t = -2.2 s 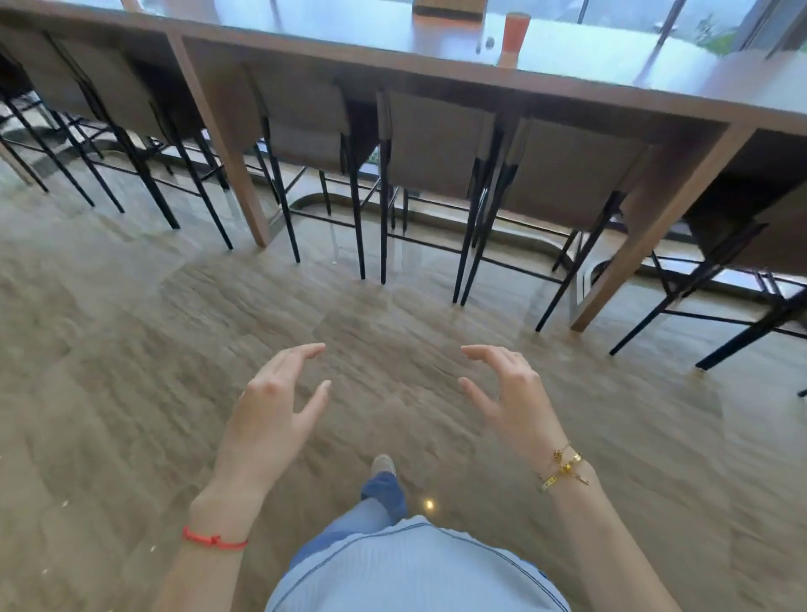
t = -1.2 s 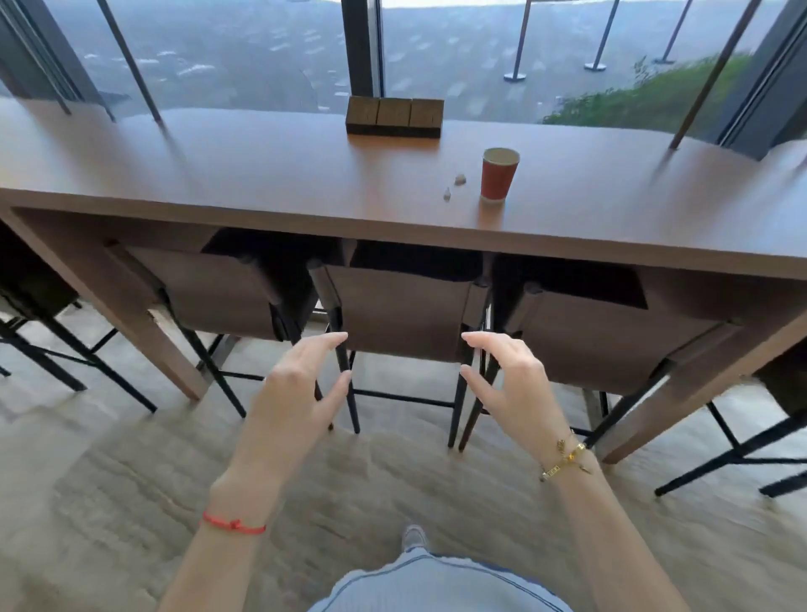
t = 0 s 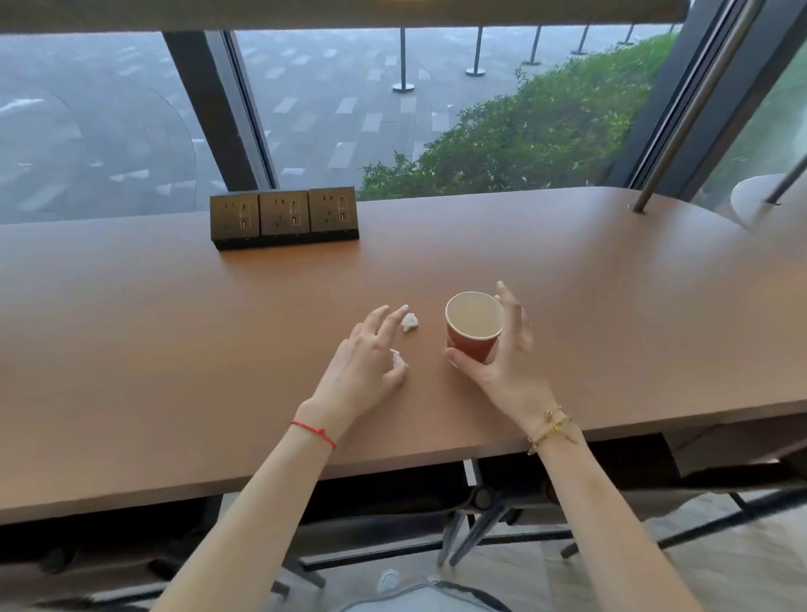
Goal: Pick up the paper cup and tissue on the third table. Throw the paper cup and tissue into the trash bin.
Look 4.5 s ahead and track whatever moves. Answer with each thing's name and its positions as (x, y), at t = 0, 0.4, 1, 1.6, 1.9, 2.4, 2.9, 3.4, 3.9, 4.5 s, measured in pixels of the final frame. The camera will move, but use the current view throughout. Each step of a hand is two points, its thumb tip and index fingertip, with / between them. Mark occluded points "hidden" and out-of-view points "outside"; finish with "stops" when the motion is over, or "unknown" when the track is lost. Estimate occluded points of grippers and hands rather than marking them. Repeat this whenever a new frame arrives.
red paper cup: (473, 327) (472, 326) (496, 338) (594, 522) outside hidden hidden hidden hidden hidden
small white tissue wads: (405, 337) (414, 328) (416, 360) (476, 478) outside outside hidden hidden hidden hidden
left hand: (400, 357)/(406, 305) (408, 346)/(417, 318) (417, 359)/(415, 365) (472, 481)/(469, 484) outside outside unknown
right hand: (447, 348)/(499, 282) (449, 348)/(484, 293) (476, 362)/(509, 301) (543, 545)/(637, 490) outside unknown

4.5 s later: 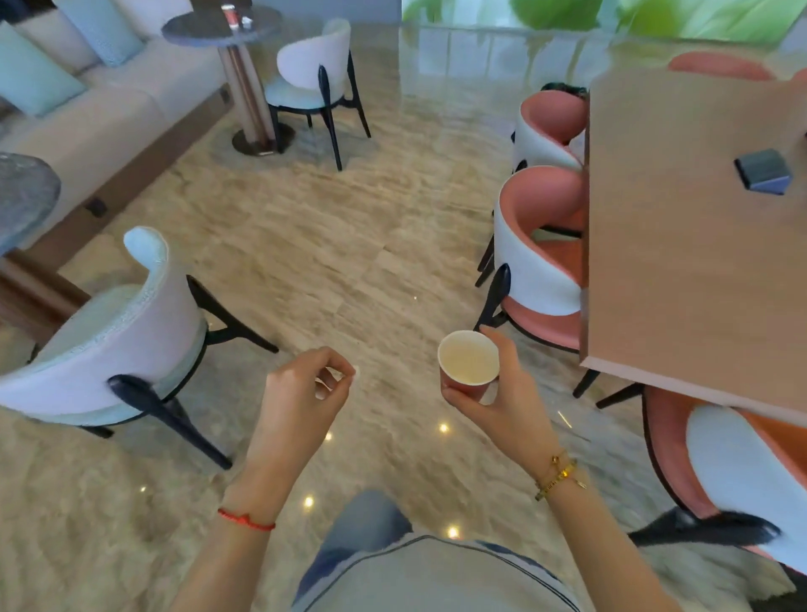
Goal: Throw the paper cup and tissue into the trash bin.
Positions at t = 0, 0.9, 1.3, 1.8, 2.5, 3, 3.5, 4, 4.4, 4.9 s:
red paper cup: (467, 365) (464, 198) (486, 148) (502, 110) (546, 89) (580, 93) (564, 121) (553, 121) stops
small white tissue wads: (352, 372) (393, 94) (434, 48) (462, 17) outside (571, 11) (570, 38) hidden hidden hidden
left hand: (348, 381)/(352, 378) (392, 100)/(392, 94) (433, 51)/(433, 46) (460, 20)/(461, 15) outside (571, 12)/(571, 10) (571, 31)/(575, 33) (573, 12)/(577, 13) (570, 1)/(574, 0) outside
right hand: (442, 392)/(478, 330) (431, 116)/(456, 94) (465, 65)/(485, 46) (486, 30)/(503, 14) (532, 8)/outside (576, 12)/(593, 6) (577, 42)/(596, 46) (590, 24)/(600, 23) (589, 12)/(600, 8) (582, 8)/(594, 5)

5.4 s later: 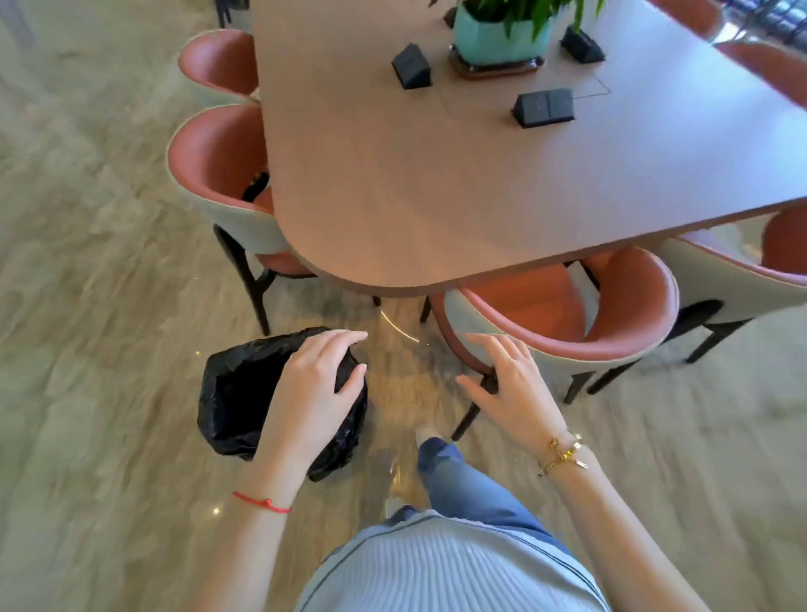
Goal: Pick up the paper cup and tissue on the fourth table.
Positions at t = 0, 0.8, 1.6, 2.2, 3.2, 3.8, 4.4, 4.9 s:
left hand: (360, 365)/(363, 335) outside outside outside unknown
right hand: (461, 376)/(467, 336) outside outside outside unknown

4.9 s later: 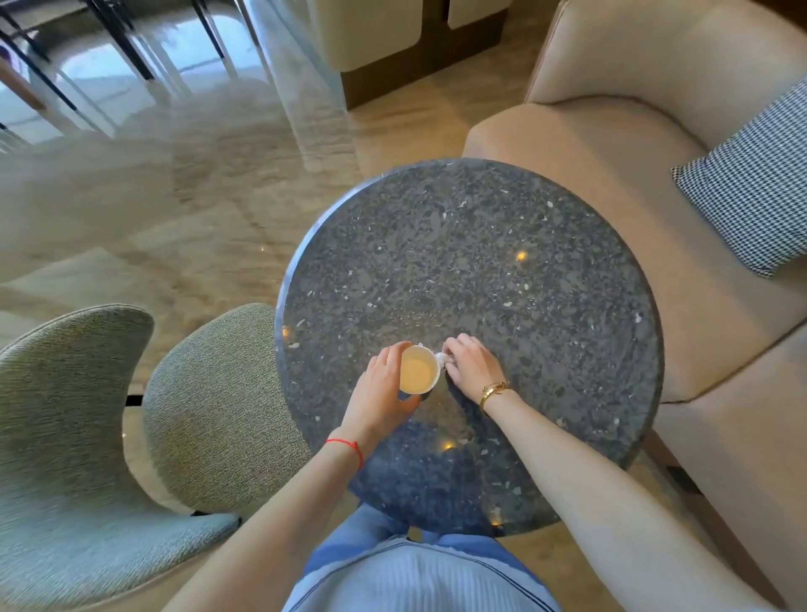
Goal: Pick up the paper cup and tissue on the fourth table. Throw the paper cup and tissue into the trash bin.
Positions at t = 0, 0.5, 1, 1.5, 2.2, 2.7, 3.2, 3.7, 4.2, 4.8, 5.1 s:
red paper cup: (416, 372) (376, 386) (344, 470) outside outside outside outside hidden hidden hidden hidden
crumpled shredded white tissue: (444, 360) (461, 372) (435, 419) (284, 554) outside outside outside hidden hidden hidden hidden
left hand: (424, 393)/(409, 341) (391, 424)/(364, 367) (370, 558)/(318, 507) outside unknown
right hand: (451, 359)/(449, 354) (481, 387)/(481, 384) (458, 466)/(459, 465) outside outside unknown

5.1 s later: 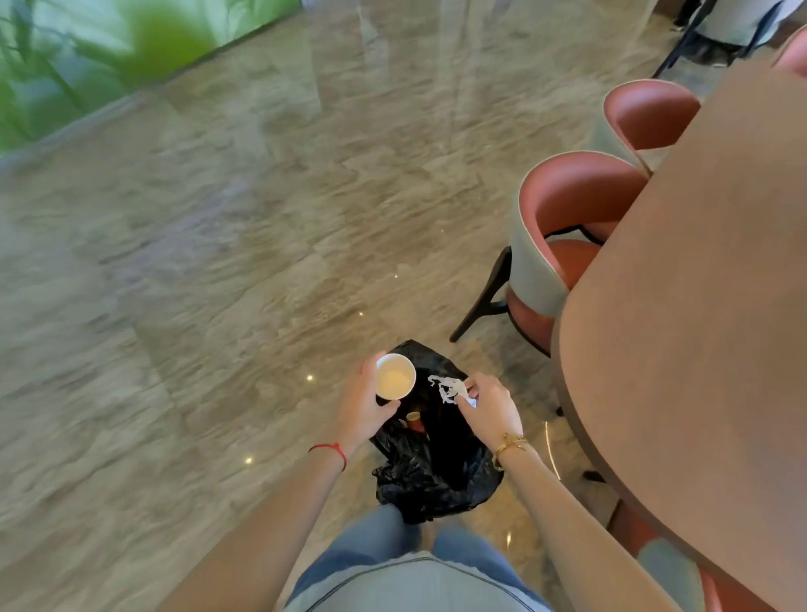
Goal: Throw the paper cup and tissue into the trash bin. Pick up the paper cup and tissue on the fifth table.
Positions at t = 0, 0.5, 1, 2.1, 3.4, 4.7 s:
red paper cup: (393, 377) (409, 421) (409, 421) hidden hidden hidden
crumpled shredded white tissue: (450, 389) (423, 428) (423, 428) hidden hidden hidden
left hand: (398, 403)/(383, 353) (366, 383)/(356, 345) (306, 536)/(285, 500) unknown
right hand: (459, 392)/(465, 389) (449, 367)/(453, 342) (434, 447)/(421, 407) unknown

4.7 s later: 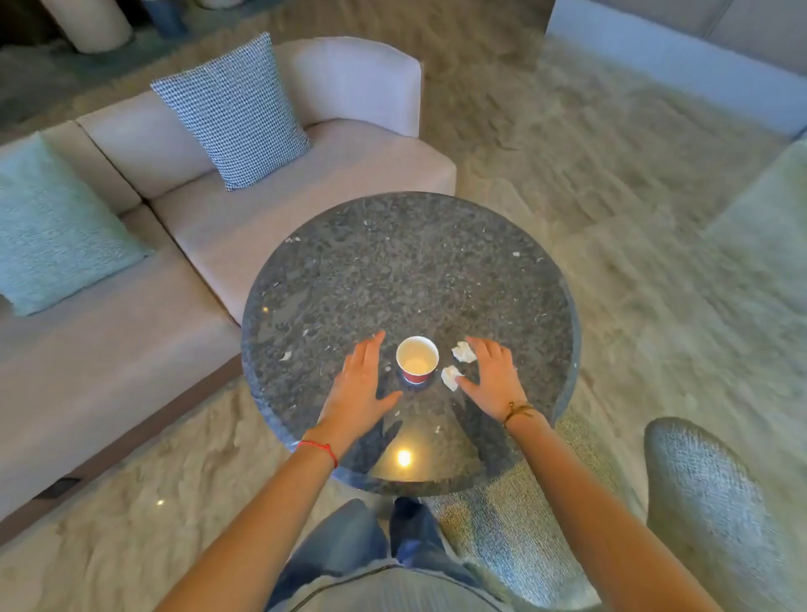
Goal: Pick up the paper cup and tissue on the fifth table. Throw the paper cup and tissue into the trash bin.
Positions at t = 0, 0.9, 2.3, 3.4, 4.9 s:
red paper cup: (417, 361) (420, 358) outside outside hidden
crumpled white tissue pieces: (458, 365) (452, 369) outside hidden hidden
left hand: (401, 391)/(379, 331) (419, 368)/(416, 330) outside unknown
right hand: (455, 375)/(468, 339) (457, 363)/(455, 354) outside unknown

